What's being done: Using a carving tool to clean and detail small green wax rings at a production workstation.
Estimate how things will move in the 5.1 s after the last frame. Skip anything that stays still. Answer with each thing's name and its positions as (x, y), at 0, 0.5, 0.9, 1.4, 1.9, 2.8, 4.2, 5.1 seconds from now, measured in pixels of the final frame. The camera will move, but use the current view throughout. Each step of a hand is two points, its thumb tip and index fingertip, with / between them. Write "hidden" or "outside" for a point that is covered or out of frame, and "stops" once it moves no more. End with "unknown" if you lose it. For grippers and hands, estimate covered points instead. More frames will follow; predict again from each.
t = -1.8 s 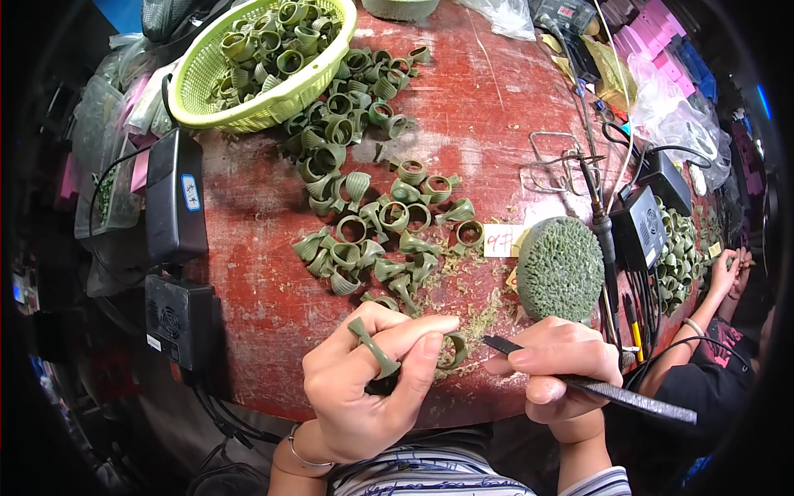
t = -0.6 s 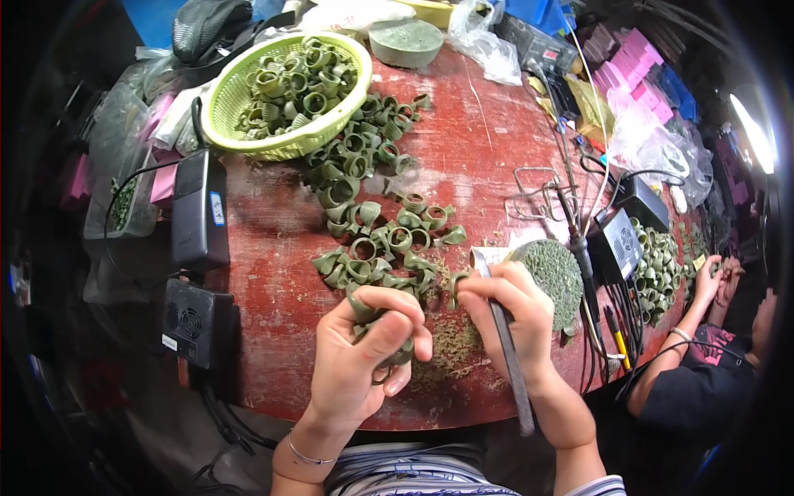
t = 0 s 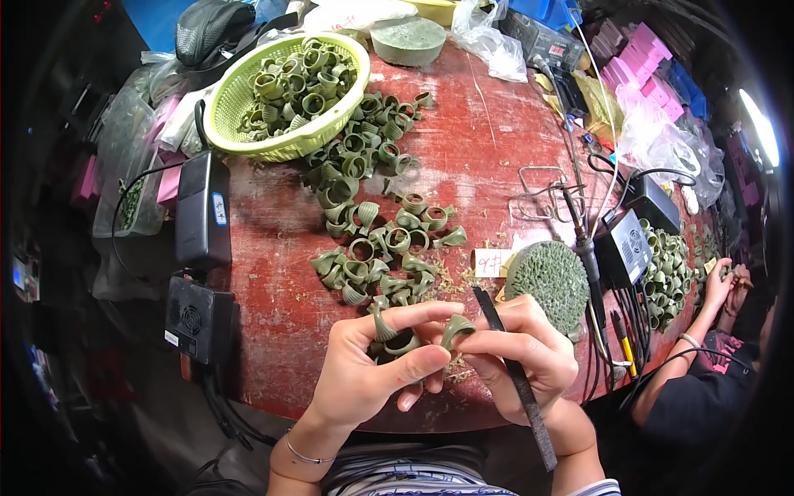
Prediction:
flat metal carving tool: (515, 376) (569, 382) (554, 385) (557, 387) (554, 401) (572, 383) (504, 385) (488, 355)
bunch of green wax rings: (390, 340) (382, 345) (382, 346) (382, 346) (390, 350) (386, 341) (361, 345) (364, 326)
green wax ring: (457, 332) (447, 331) (449, 335) (446, 331) (456, 337) (449, 330) (439, 328) hidden
green wax ring: (452, 237) (452, 237) (452, 237) (452, 237) (452, 237) (452, 237) (452, 237) (446, 324)
left hand: (443, 351)/(451, 307) (443, 356)/(441, 306) (443, 364)/(441, 313) (445, 359)/(434, 313) (446, 368)/(447, 321) (431, 358)/(443, 320) (435, 344)/(412, 332) (414, 331)/(417, 288)
right hand: (464, 353)/(467, 332) (487, 378)/(486, 346) (467, 386)/(472, 355) (483, 381)/(491, 352) (477, 385)/(477, 357) (497, 390)/(496, 359) (458, 354)/(460, 328) (466, 316)/(444, 271)

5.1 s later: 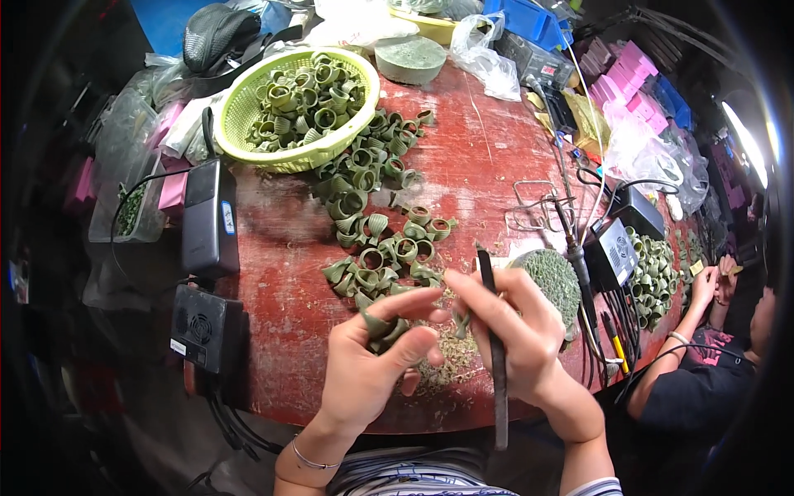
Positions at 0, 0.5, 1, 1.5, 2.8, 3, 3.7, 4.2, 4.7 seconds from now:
flat metal carving tool: (498, 350) (584, 364) (562, 365) (563, 361) (575, 343) (574, 357) (577, 313) (551, 306) (569, 376)
bunch of green wax rings: (382, 329) (394, 343) (390, 346) (392, 346) (398, 350) (398, 352) (392, 349) (409, 356) (383, 349)
green wax ring: (460, 322) (454, 327) (453, 331) (455, 326) (462, 329) (462, 332) (459, 330) (473, 348) (451, 330)
left hand: (430, 331)/(429, 292) (452, 352)/(447, 296) (452, 364)/(447, 311) (448, 361)/(451, 306) (455, 359)/(455, 315) (458, 361)/(455, 315) (447, 350)/(443, 321) (467, 360)/(468, 346) (443, 343)/(440, 311)
right hand: (474, 316)/(457, 275) (496, 358)/(495, 326) (473, 366)/(479, 338) (473, 373)/(484, 345) (497, 342)/(495, 337) (487, 351)/(491, 335) (483, 319)/(487, 314) (508, 314)/(492, 316) (483, 387)/(494, 359)

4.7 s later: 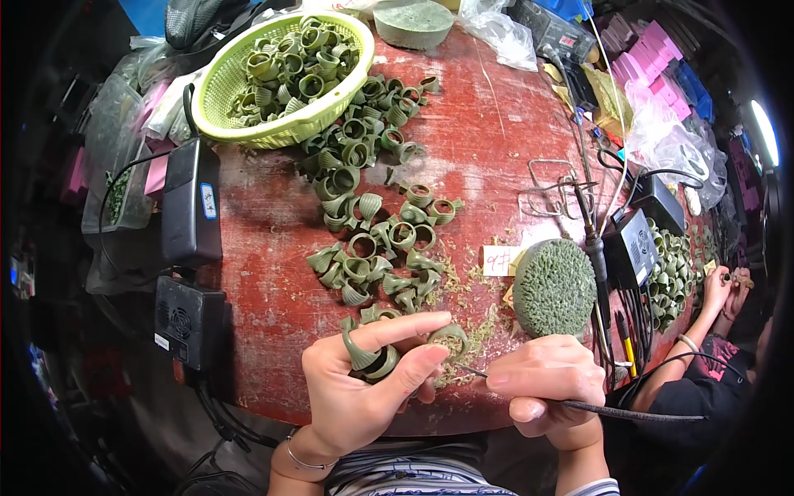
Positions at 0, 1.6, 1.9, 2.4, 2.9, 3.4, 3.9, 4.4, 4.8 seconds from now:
flat metal carving tool: (581, 405) (581, 403) (551, 427) (548, 427) (559, 401) (461, 330) (506, 368) (563, 412) (576, 384)
bunch of green wax rings: (370, 355) (372, 365) (361, 366) (365, 376) (362, 367) (338, 330) (370, 344) (384, 348) (386, 359)
green wax ring: (448, 341) (453, 358) (442, 348) (447, 342) (442, 349) (371, 308) hidden hidden hidden
green wax ring: (428, 284) (428, 284) (428, 284) (428, 284) (428, 284) (428, 284) (463, 339) (444, 336) (454, 351)
left hand: (439, 350)/(438, 313) (433, 348)/(431, 331) (424, 344)/(422, 327) (434, 352)/(434, 331) (427, 348)/(426, 326) (331, 322)/(349, 269) (400, 345)/(410, 272) (445, 360)/(445, 306) (455, 377)/(449, 317)
right hand: (481, 408)/(497, 379) (487, 415)/(508, 365) (473, 447)/(478, 391) (452, 431)/(468, 384) (469, 396)/(481, 366) (453, 298)/(436, 268) (477, 327)/(466, 303) (509, 353)/(518, 322) (474, 388)/(481, 362)

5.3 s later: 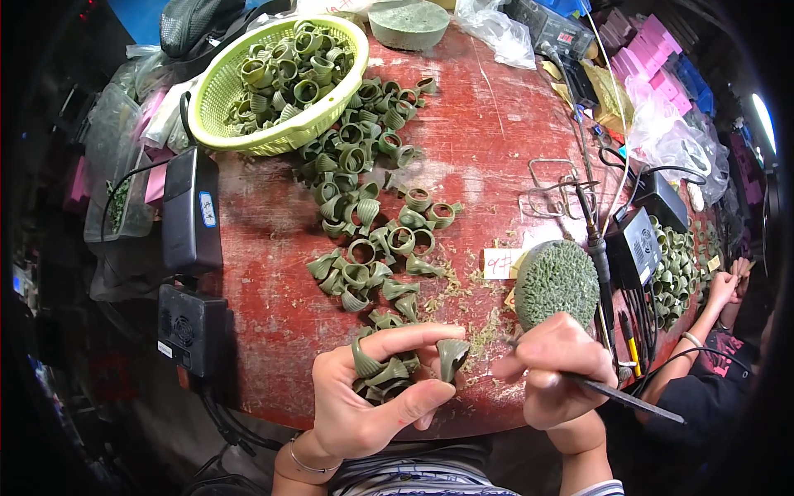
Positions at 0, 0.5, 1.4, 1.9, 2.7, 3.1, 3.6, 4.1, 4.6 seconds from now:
flat metal carving tool: (598, 386) (572, 406) (572, 422) (597, 400) (595, 397) (578, 414) (569, 432) (561, 433) (508, 402)
bunch of green wax rings: (382, 371) (388, 374) (395, 364) (388, 364) (372, 363) (371, 363) (361, 359) (360, 363) (371, 345)
green wax ring: (452, 357) (457, 358) (461, 351) (454, 340) (448, 353) (447, 348) (442, 353) (441, 348) (435, 346)
left hand: (449, 384)/(451, 328) (448, 383)/(454, 335) (455, 373)/(456, 329) (450, 364)/(438, 318) (436, 356)/(436, 332) (435, 352)/(433, 331) (423, 352)/(423, 332) (429, 351)/(424, 331) (449, 361)/(434, 330)
right hand: (497, 381)/(508, 356) (479, 378)/(487, 363) (483, 382)/(485, 372) (484, 387)/(492, 365) (484, 391)/(494, 365) (471, 394)/(475, 373) (485, 374)/(496, 352) (472, 386)/(479, 363) (444, 371)/(452, 353)

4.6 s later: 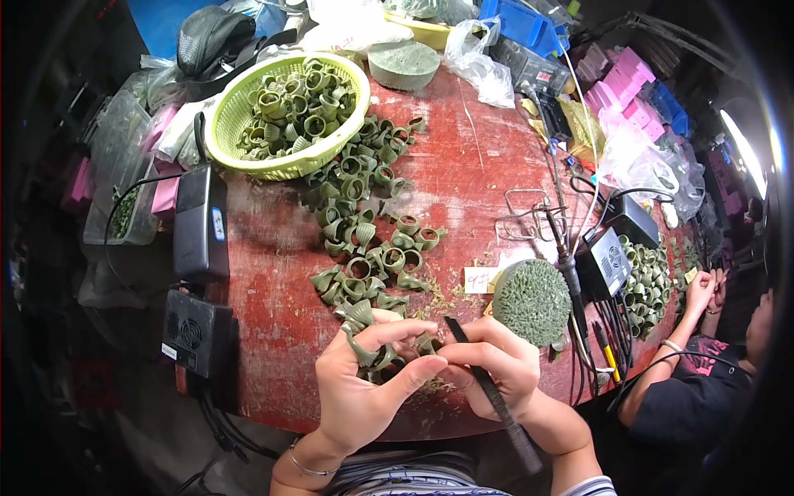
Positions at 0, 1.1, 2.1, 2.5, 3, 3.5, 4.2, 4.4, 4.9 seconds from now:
flat metal carving tool: (493, 394) (497, 376) (552, 374) (558, 372) (555, 385) (534, 423) (555, 375) stops
bunch of green wax rings: (371, 345) (365, 343) (378, 364) (379, 364) (385, 363) (385, 366) (376, 358) stops
green wax ring: (411, 281) (432, 318) (439, 351) (439, 353) (445, 355) (448, 354) (436, 348) (436, 355) (437, 364)
left hand: (439, 358)/(425, 332) (419, 351)/(401, 307) (432, 372)/(433, 326) (433, 377)/(440, 328) (435, 379)/(443, 332) (437, 376)/(440, 331) (427, 366)/(426, 329) (421, 360)/(432, 335) (417, 358)/(429, 342)
right hand: (435, 369)/(441, 352) (427, 337)/(447, 327) (467, 390)/(467, 367) (481, 378)/(486, 355) (464, 378)/(474, 357) (479, 408)/(456, 375) (463, 382)/(465, 358) (469, 377)/(470, 355) (475, 382)/(480, 356)

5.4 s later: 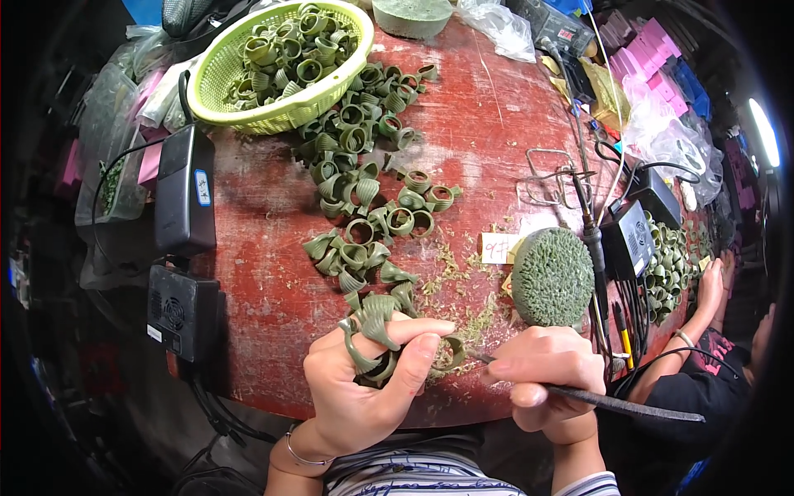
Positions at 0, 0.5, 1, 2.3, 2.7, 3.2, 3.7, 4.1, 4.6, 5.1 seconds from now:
flat metal carving tool: (587, 397) (581, 401) (570, 411) (499, 332) (527, 351) (520, 363) (514, 367) (600, 396) (599, 387) (581, 393)
bunch of green wax rings: (373, 341) (370, 343) (368, 345) (347, 335) (379, 326) (389, 327) (403, 339) (395, 333) (408, 348) (394, 353)
green wax ring: hidden hidden hidden (428, 276) (444, 295) (440, 314) (453, 323) (466, 331) (477, 347) (462, 343)
left hand: (428, 341)/(436, 326) (434, 343)/(429, 328) (434, 336)/(432, 328) (357, 300)/(380, 323) (435, 330)/(443, 318) (441, 332)/(429, 291) (448, 338)/(459, 320) (449, 345)/(459, 292) (469, 376)/(481, 305) (469, 366)/(457, 311)
right hand: (487, 395)/(502, 364) (472, 392)/(490, 365) (462, 390)/(471, 368) (441, 294)/(461, 275) (465, 305)/(472, 295) (467, 323)/(471, 311) (480, 355)/(465, 326) (507, 378)/(525, 322) (498, 375)/(507, 335) (486, 398)/(491, 360)

